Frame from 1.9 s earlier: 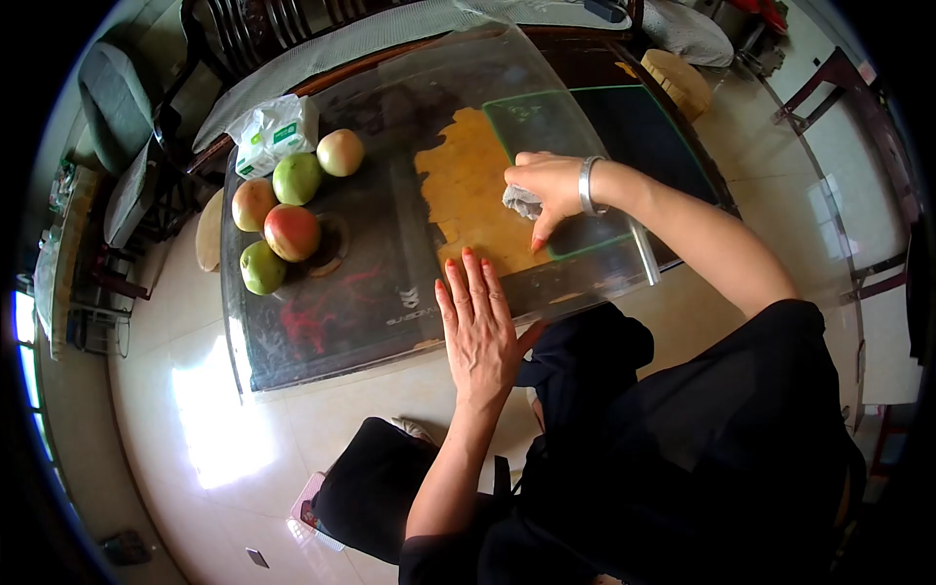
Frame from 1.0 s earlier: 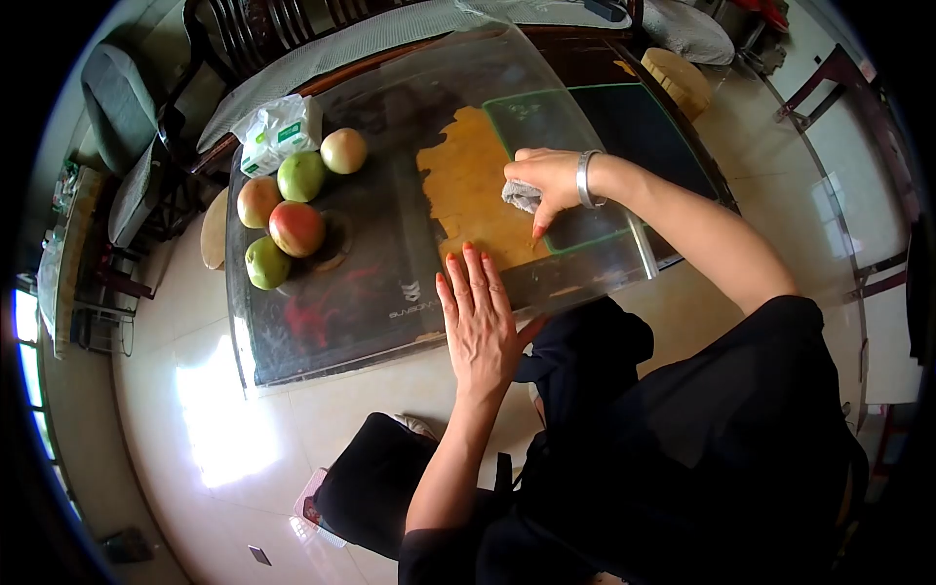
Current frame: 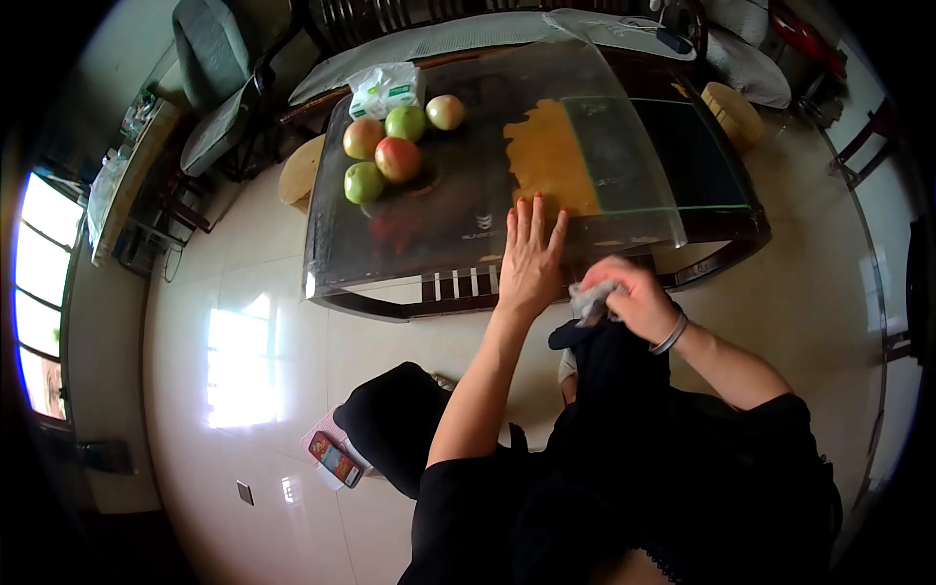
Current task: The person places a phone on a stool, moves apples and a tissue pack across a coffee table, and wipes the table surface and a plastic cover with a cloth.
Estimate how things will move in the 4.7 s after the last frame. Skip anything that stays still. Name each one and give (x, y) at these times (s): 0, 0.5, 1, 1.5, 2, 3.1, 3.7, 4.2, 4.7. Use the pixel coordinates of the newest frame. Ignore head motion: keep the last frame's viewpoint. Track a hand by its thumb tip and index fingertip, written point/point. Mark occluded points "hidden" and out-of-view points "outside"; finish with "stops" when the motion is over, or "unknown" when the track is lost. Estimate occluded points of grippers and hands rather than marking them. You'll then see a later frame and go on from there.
grey-white wiping cloth: (591, 301) (623, 211) (619, 217) (615, 218) (618, 220) (578, 233) (615, 226) (597, 195) (592, 212)
left hand: (551, 258)/(564, 210) (581, 273)/(584, 236) (581, 279)/(580, 235) (582, 279)/(581, 235) (581, 279)/(581, 235) (556, 279)/(555, 244) (562, 272)/(561, 237) (579, 257)/(572, 223) (536, 308)/(523, 266)
right hand: (615, 292)/(591, 282) (640, 221)/(612, 203) (630, 231)/(595, 231) (626, 231)/(591, 230) (624, 231)/(593, 228) (585, 237)/(583, 227) (612, 196)/(603, 198) (592, 199)/(595, 188) (583, 227)/(589, 195)

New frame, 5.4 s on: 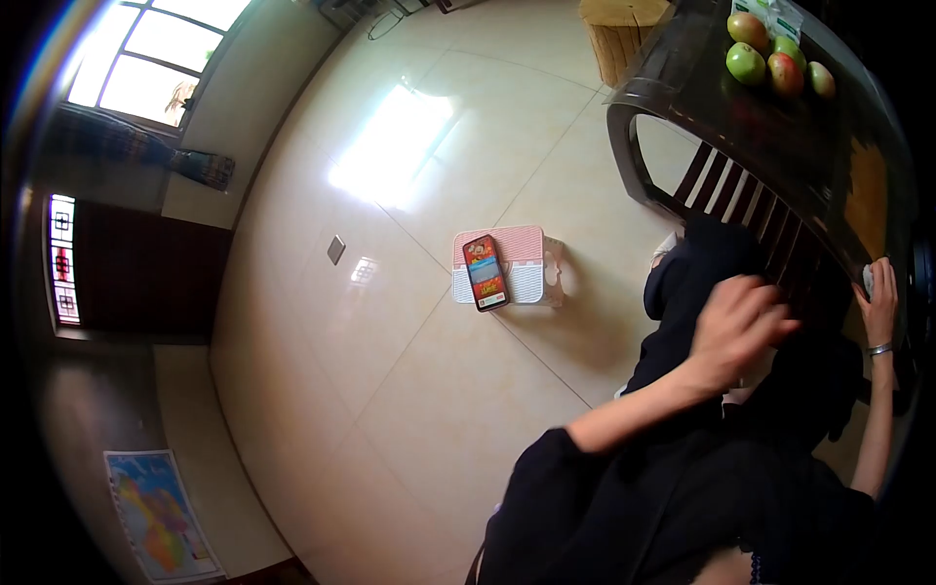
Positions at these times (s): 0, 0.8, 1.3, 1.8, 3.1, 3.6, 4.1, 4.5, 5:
grey-white wiping cloth: (869, 279) (878, 277) (873, 286) (896, 254) (890, 249) (894, 278) (893, 269) (893, 275) (894, 260)
left hand: (783, 323)/(776, 312) (857, 281)/(866, 246) (857, 282)/(865, 243) (848, 286)/(882, 279) (850, 296)/(882, 284) unknown
right hand: (866, 285)/(876, 261) (878, 282)/(880, 270) (872, 285)/(872, 277) (894, 253)/(898, 251) (886, 251)/(889, 245) (887, 290)/(885, 259) (887, 281)/(885, 250) (885, 286)/(885, 256) (886, 271)/(888, 253)

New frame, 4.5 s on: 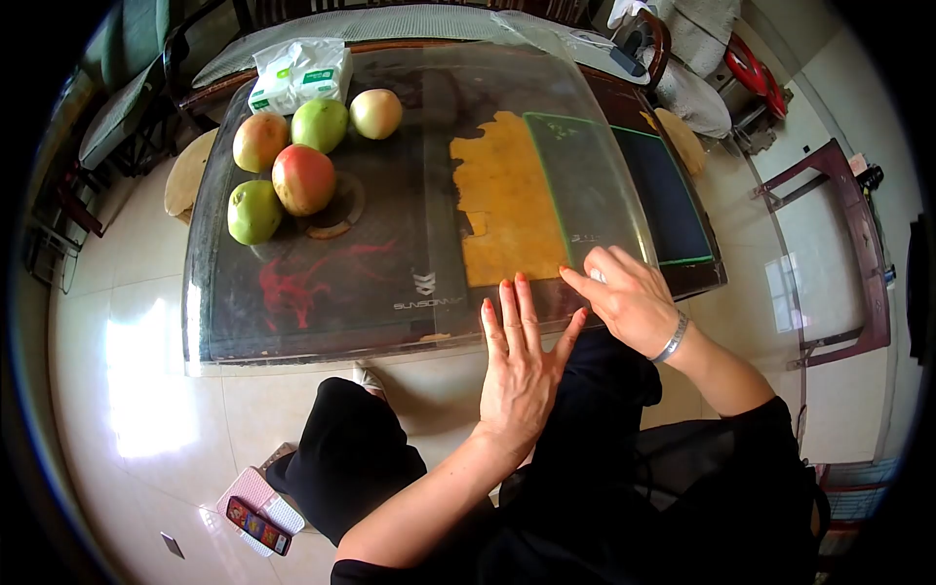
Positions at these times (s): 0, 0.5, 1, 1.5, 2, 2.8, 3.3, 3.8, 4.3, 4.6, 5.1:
grey-white wiping cloth: (598, 276) (590, 261) (580, 241) (563, 259) (580, 241) (582, 236) (580, 237) (568, 250) (559, 277) (594, 342) (569, 287)
right hand: (591, 299)/(570, 269) (582, 284)/(573, 265) (569, 254)/(572, 243) (564, 264)/(566, 260) (573, 239)/(572, 229) (574, 233)/(574, 223) (573, 235)/(573, 224) (563, 255)/(564, 244) (557, 282)/(562, 278) (586, 336)/(592, 328) (578, 300)/(574, 290)

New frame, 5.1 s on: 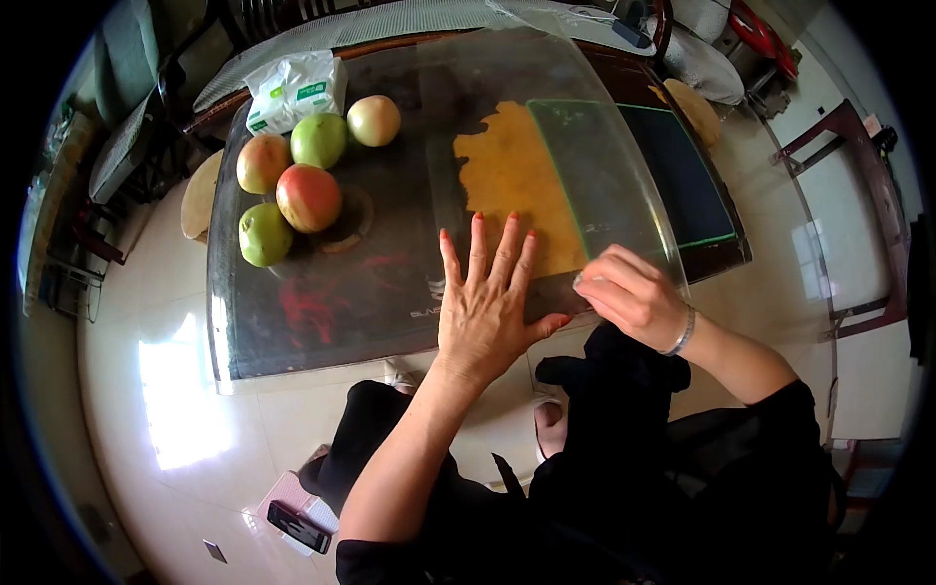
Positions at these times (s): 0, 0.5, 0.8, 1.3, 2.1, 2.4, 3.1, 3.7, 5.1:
grey-white wiping cloth: (584, 282) (572, 279) (606, 295) (628, 225) (577, 279) (566, 278) (568, 271) (608, 263) (605, 257)
right hand: (594, 295)/(589, 285) (579, 286)/(581, 281) (600, 286)/(600, 277) (618, 218)/(628, 211) (591, 289)/(584, 279) (582, 292)/(577, 283) (577, 286)/(578, 280) (583, 278)/(596, 250) (580, 277)/(593, 249)

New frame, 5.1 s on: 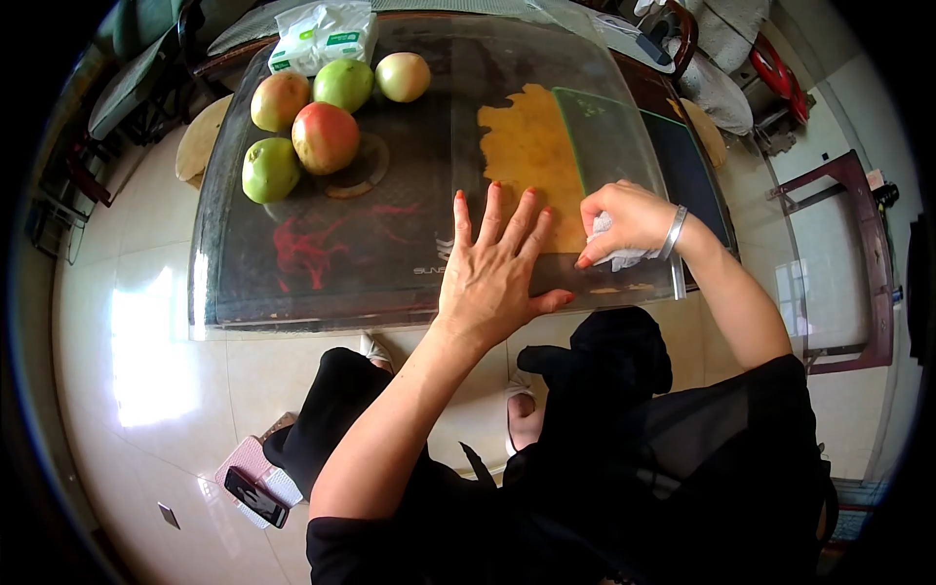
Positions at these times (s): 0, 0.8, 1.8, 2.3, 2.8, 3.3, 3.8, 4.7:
grey-white wiping cloth: (616, 244) (622, 244) (623, 232) (640, 229) (660, 225) (569, 87) (608, 73) (670, 54)
right hand: (589, 260)/(604, 235) (590, 262)/(605, 233) (592, 238)/(603, 222) (582, 220)/(584, 199) (664, 245)/(664, 224) (575, 89)/(573, 83) (532, 10)/(542, 17) (669, 61)/(665, 61)

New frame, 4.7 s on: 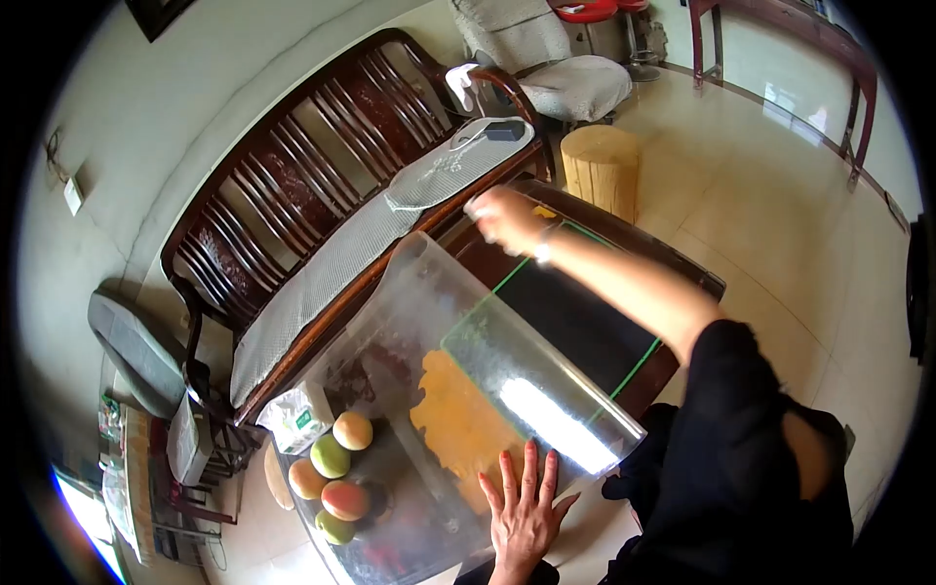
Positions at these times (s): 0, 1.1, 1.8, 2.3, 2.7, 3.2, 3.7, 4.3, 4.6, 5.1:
grey-white wiping cloth: (475, 211) hidden (598, 231) (673, 346) (689, 387) (706, 439) (717, 465) (720, 412) (721, 413) (708, 400)
clear plastic table cover: (431, 431) (431, 431) (431, 431) (431, 431) (426, 427) (416, 426) (482, 398) (491, 389) (490, 390) (468, 378)
right hand: (481, 218)/(479, 221) (498, 204)/(493, 199) (599, 239)/(609, 218) (683, 360)/(681, 343) (661, 456)/(654, 458) (706, 427)/(703, 429) (722, 455)/(714, 459) (708, 405)/(713, 399) (704, 402)/(704, 398) (698, 376)/(666, 360)

